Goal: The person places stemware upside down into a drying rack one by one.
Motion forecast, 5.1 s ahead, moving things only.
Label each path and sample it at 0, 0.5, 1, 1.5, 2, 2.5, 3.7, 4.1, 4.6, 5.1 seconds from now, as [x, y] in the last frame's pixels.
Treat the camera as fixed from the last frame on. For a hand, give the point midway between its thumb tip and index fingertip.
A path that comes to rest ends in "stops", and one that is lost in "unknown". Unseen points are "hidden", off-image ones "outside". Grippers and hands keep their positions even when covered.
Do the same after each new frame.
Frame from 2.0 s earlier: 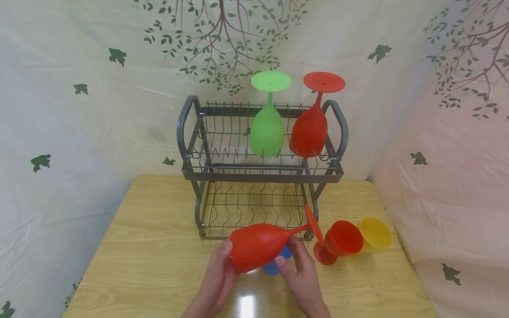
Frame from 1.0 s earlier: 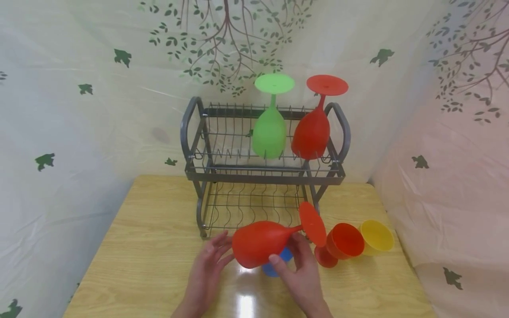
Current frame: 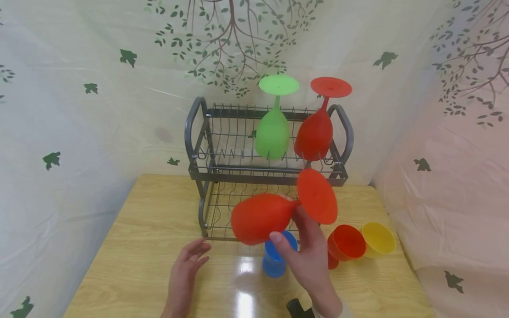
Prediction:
red plastic wine glass: [270, 216] [266, 189] [276, 145] [260, 119] [239, 107] [229, 113] [227, 124] stops
left hand: [202, 248] [198, 249] [204, 248] [206, 249] [206, 249] [204, 250] [210, 251] [213, 252] [222, 255] [228, 257]
right hand: [280, 213] [275, 187] [287, 144] [269, 118] [243, 107] [233, 114] [230, 121] [237, 122] [256, 145] [285, 177]

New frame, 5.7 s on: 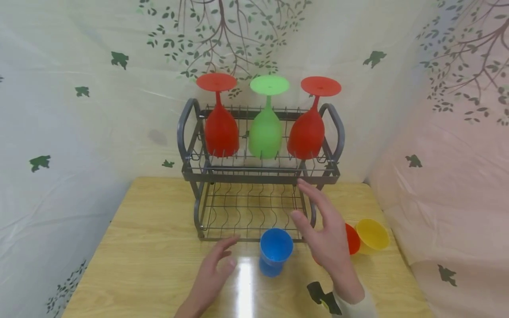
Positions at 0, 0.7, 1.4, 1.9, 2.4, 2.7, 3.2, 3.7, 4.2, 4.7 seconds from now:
blue plastic wine glass: [274, 252] [274, 252] [274, 252] [279, 250] [274, 251] [270, 252] [262, 256] [253, 254] [249, 253] [246, 252]
left hand: [238, 247] [264, 245] [287, 244] [291, 249] [283, 247] [278, 245] [266, 246] [249, 242] [235, 238] [226, 236]
right hand: [296, 197] [311, 230] [311, 243] [311, 242] [309, 242] [309, 241] [303, 243] [301, 241] [298, 240] [297, 236]

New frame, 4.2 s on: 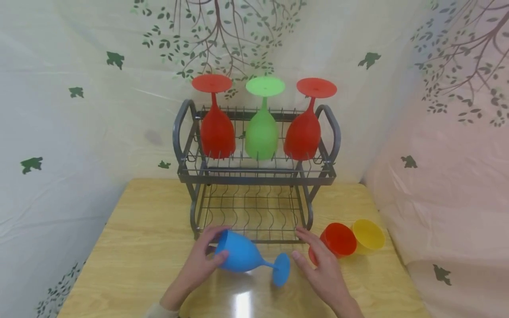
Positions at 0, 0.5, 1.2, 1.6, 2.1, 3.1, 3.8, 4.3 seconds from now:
blue plastic wine glass: [245, 254] [242, 253] [238, 247] [244, 246] [252, 244] [263, 240] [282, 225] [285, 217]
left hand: [231, 239] [222, 237] [214, 237] [221, 237] [232, 238] [234, 241] [220, 240] [214, 239]
right hand: [294, 241] [293, 237] [284, 236] [281, 236] [269, 241] [273, 239] [290, 224] [291, 215]

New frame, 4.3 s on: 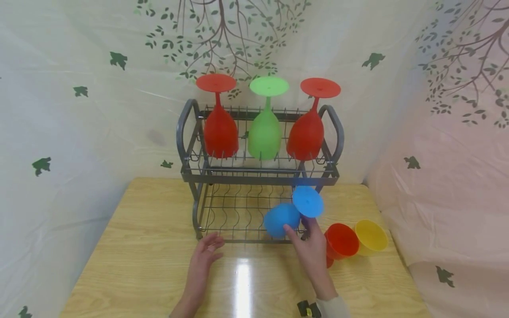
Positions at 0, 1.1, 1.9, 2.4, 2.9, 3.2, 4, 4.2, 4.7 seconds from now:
left hand: [217, 239] [217, 242] [232, 245] [259, 252] [302, 252] [321, 249] [338, 244] [344, 243] [350, 239]
right hand: [294, 216] [290, 212] [291, 219] [318, 233] [359, 242] [376, 244] [379, 232] stops

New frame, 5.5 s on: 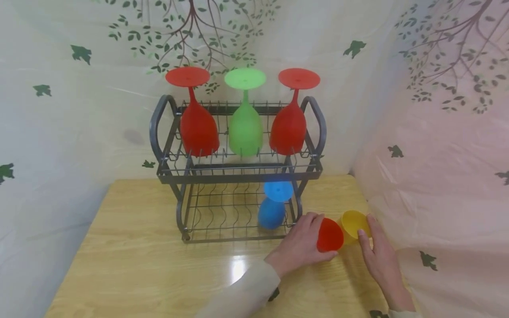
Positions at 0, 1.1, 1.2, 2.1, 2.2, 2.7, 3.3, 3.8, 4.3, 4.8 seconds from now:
red plastic wine glass: [328, 237] [294, 247] [291, 247] [251, 240] [248, 240] [239, 239] [239, 236] [245, 235] [251, 235] [254, 238]
left hand: [331, 234] [300, 245] [296, 244] [235, 230] [231, 230] [215, 228] [213, 228] [219, 228] [223, 229] [226, 232]
right hand: [365, 223] [366, 221] [367, 221] [342, 223] [337, 224] [315, 231] [299, 239] [279, 248] [265, 251] [261, 248]

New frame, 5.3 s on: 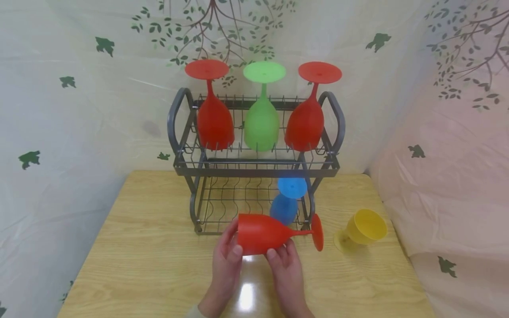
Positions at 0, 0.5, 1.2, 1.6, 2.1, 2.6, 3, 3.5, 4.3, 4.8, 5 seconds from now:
red plastic wine glass: [269, 233] [268, 234] [273, 236] [273, 235] [268, 228] [262, 219] [258, 211] [254, 206] stops
left hand: [243, 228] [242, 232] [229, 231] [219, 233] [217, 236] [214, 241] [213, 242] [213, 244] [213, 243] [204, 231] [202, 223]
right hand: [274, 237] [274, 235] [278, 238] [278, 238] [271, 231] [263, 224] [258, 215] [255, 210] [254, 208] [258, 212] [262, 216]

